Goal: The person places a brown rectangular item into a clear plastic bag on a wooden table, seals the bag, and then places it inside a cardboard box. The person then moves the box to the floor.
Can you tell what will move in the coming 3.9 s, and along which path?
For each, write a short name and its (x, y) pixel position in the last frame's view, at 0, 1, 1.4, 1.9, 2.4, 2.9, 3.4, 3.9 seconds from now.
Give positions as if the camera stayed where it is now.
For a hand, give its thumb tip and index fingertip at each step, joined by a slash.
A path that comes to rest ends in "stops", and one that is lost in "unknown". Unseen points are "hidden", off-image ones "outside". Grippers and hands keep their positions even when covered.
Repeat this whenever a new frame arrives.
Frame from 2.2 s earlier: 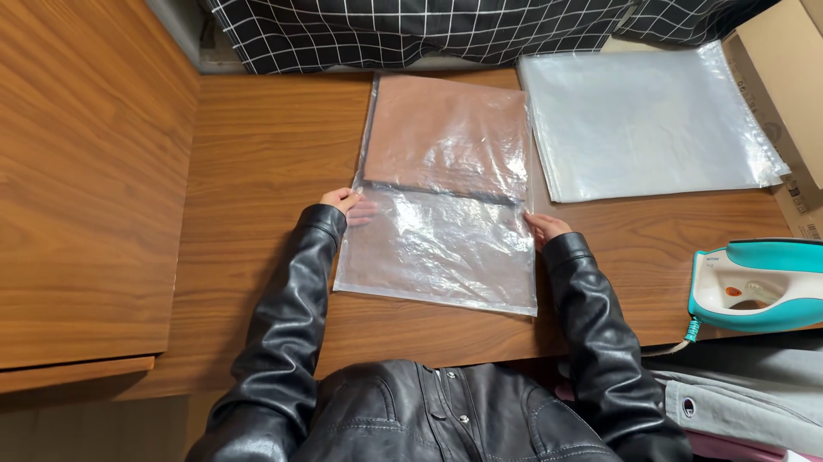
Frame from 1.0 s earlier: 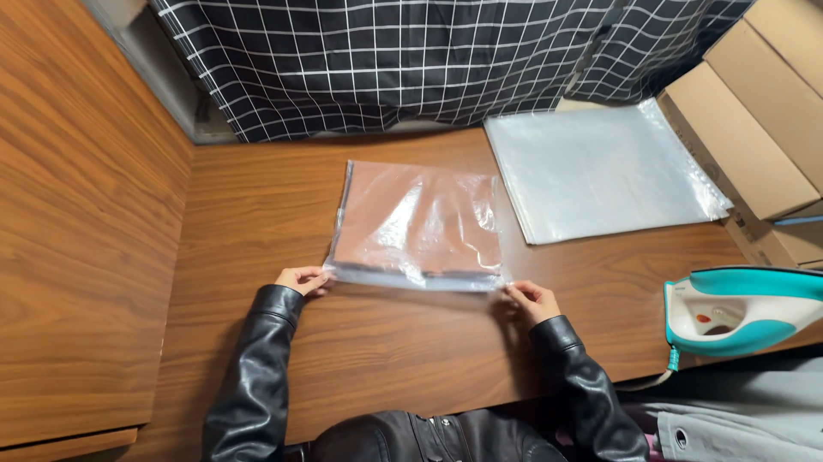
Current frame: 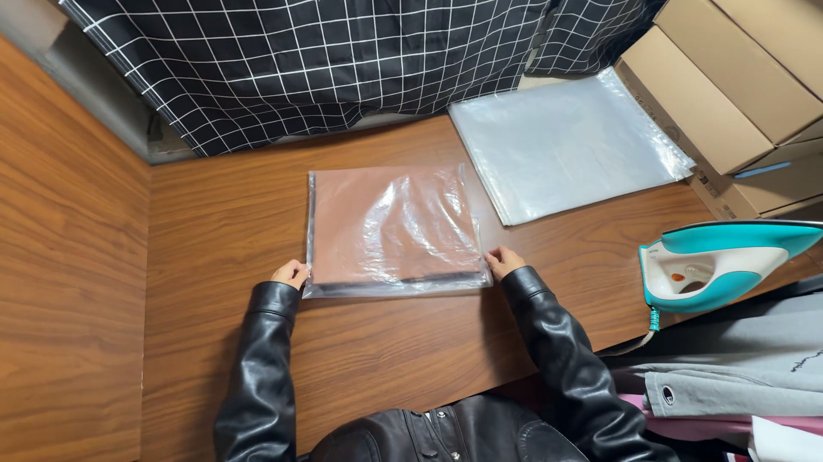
brown folded item in clear plastic bag: (393, 230) (395, 234) (394, 239) (397, 243) (399, 245) (395, 243) (399, 249) (403, 252)
left hand: (310, 268)/(308, 271) (309, 261)/(307, 268) (310, 271)/(305, 274) (311, 269)/(306, 275) (332, 246)/(320, 231) (403, 244)/(398, 220) (382, 250)/(370, 225) (355, 259)/(330, 239)
right hand: (485, 255)/(490, 255) (482, 263)/(487, 267) (486, 271)/(490, 275) (490, 275)/(495, 272) (467, 258)/(479, 237) (405, 249)/(412, 218) (420, 256)/(432, 226) (465, 276)/(477, 249)

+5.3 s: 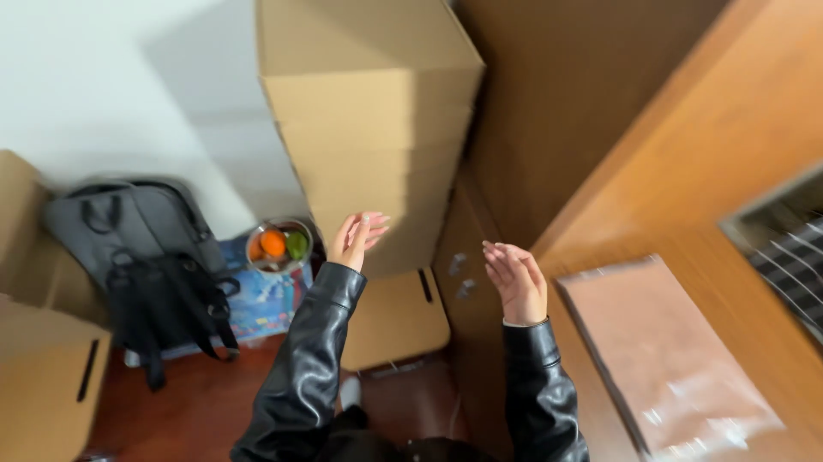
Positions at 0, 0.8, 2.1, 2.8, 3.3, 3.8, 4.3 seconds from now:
cardboard mailer box: (364, 38) (329, 21) (498, 178) outside outside outside outside
left hand: (366, 217)/(376, 215) (258, 72)/(280, 109) (314, 267)/(334, 248) (592, 387)/(615, 378) (694, 429)/(682, 409) outside outside
right hand: (510, 255)/(502, 251) (391, 113)/(385, 113) (527, 363)/(539, 333) outside outside outside outside

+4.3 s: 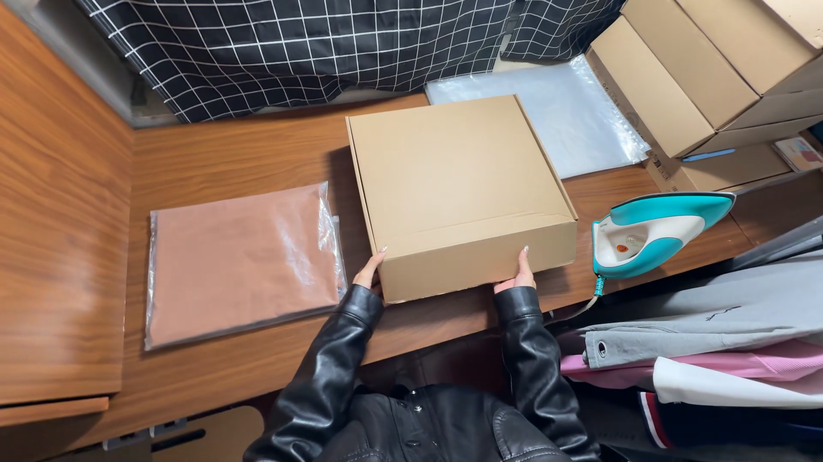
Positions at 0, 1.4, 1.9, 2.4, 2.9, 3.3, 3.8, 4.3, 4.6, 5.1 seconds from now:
brown folded item in clear plastic bag: (242, 263) (242, 263) (242, 263) (242, 263) (263, 259) (271, 255) (278, 249) (413, 202) (446, 195) (439, 184)
cardboard mailer box: (458, 193) (433, 151) (439, 154) stops
left hand: (388, 246)/(384, 258) outside (288, 21)/(298, 18) (227, 197)/(236, 195) (192, 264)/(170, 259) (184, 250)/(175, 261) (162, 220)/(165, 230) (316, 168)/(317, 175) (367, 158)/(364, 164) (374, 156)/(367, 162)
right hand: (521, 238)/(515, 252) (546, 117)/(540, 115) (512, 115)/(507, 110) (415, 151)/(411, 149) (312, 230)/(334, 216) (322, 228)/(358, 216) (345, 208)/(356, 203) (497, 177)/(509, 158) (518, 170)/(519, 159) (508, 149)/(511, 142)

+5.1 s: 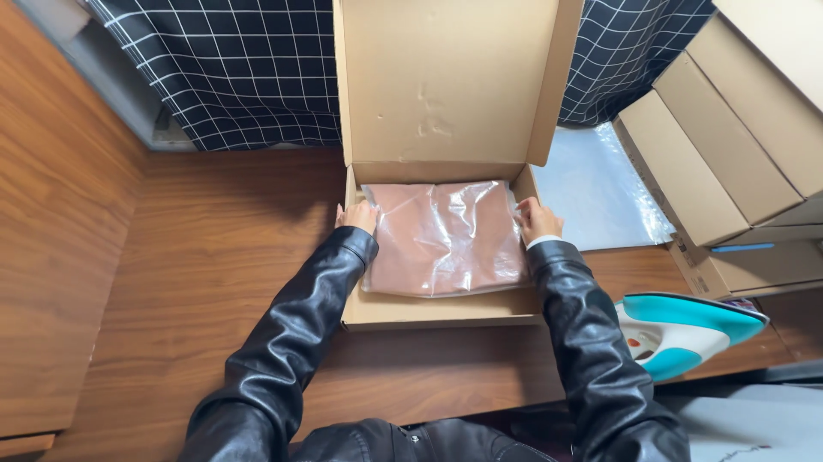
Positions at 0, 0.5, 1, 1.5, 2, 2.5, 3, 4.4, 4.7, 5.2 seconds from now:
cardboard mailer box: (441, 205) (445, 200) (446, 200) (457, 224) (459, 266) (462, 273) (454, 273) (459, 254) (455, 252) (446, 244)
left hand: (376, 207)/(369, 211) (364, 161)/(354, 150) (359, 172)/(352, 157) (341, 206)/(350, 208) (348, 242)/(342, 223) (365, 321)/(354, 279) (374, 330)/(342, 296) (372, 340)/(354, 295) (366, 323)/(339, 283) (339, 288)/(335, 284)
right hand: (518, 215)/(522, 208) (532, 208)/(535, 205) (543, 198)/(547, 192) (636, 197)/(610, 180) (612, 307)/(602, 277) (580, 331)/(594, 302) (565, 338)/(575, 324) (510, 334)/(582, 302) (571, 306)/(562, 307) (555, 306)/(546, 306)

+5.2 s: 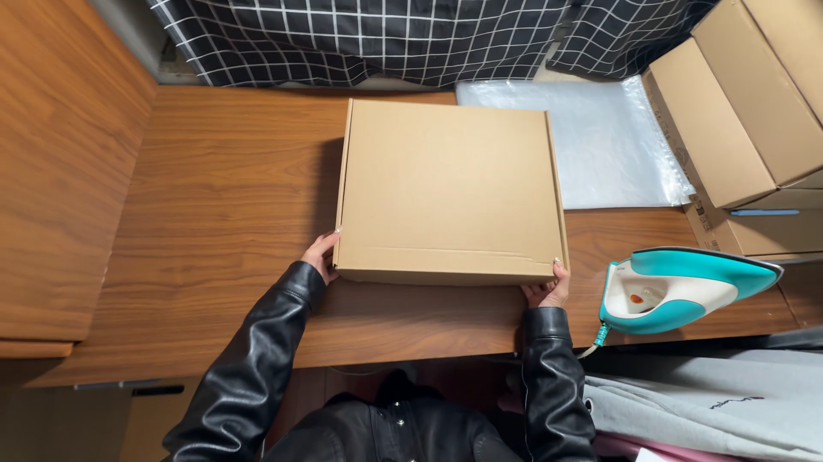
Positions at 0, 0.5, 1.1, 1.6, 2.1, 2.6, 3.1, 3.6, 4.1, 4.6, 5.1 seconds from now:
cardboard mailer box: (450, 190) (335, 264) outside outside outside outside outside outside (127, 456) stops
left hand: (340, 231)/(338, 228) (253, 359)/(257, 341) outside outside outside outside outside outside outside outside outside
right hand: (558, 262)/(549, 264) (488, 288)/(478, 283) (334, 383)/(321, 366) (172, 439)/(177, 430) (113, 436)/(154, 413) (136, 414)/(173, 398) (189, 375)/(211, 359) (211, 380)/(237, 372) (206, 393)/(217, 392) (185, 400)/(188, 401) (177, 401)/(178, 403)

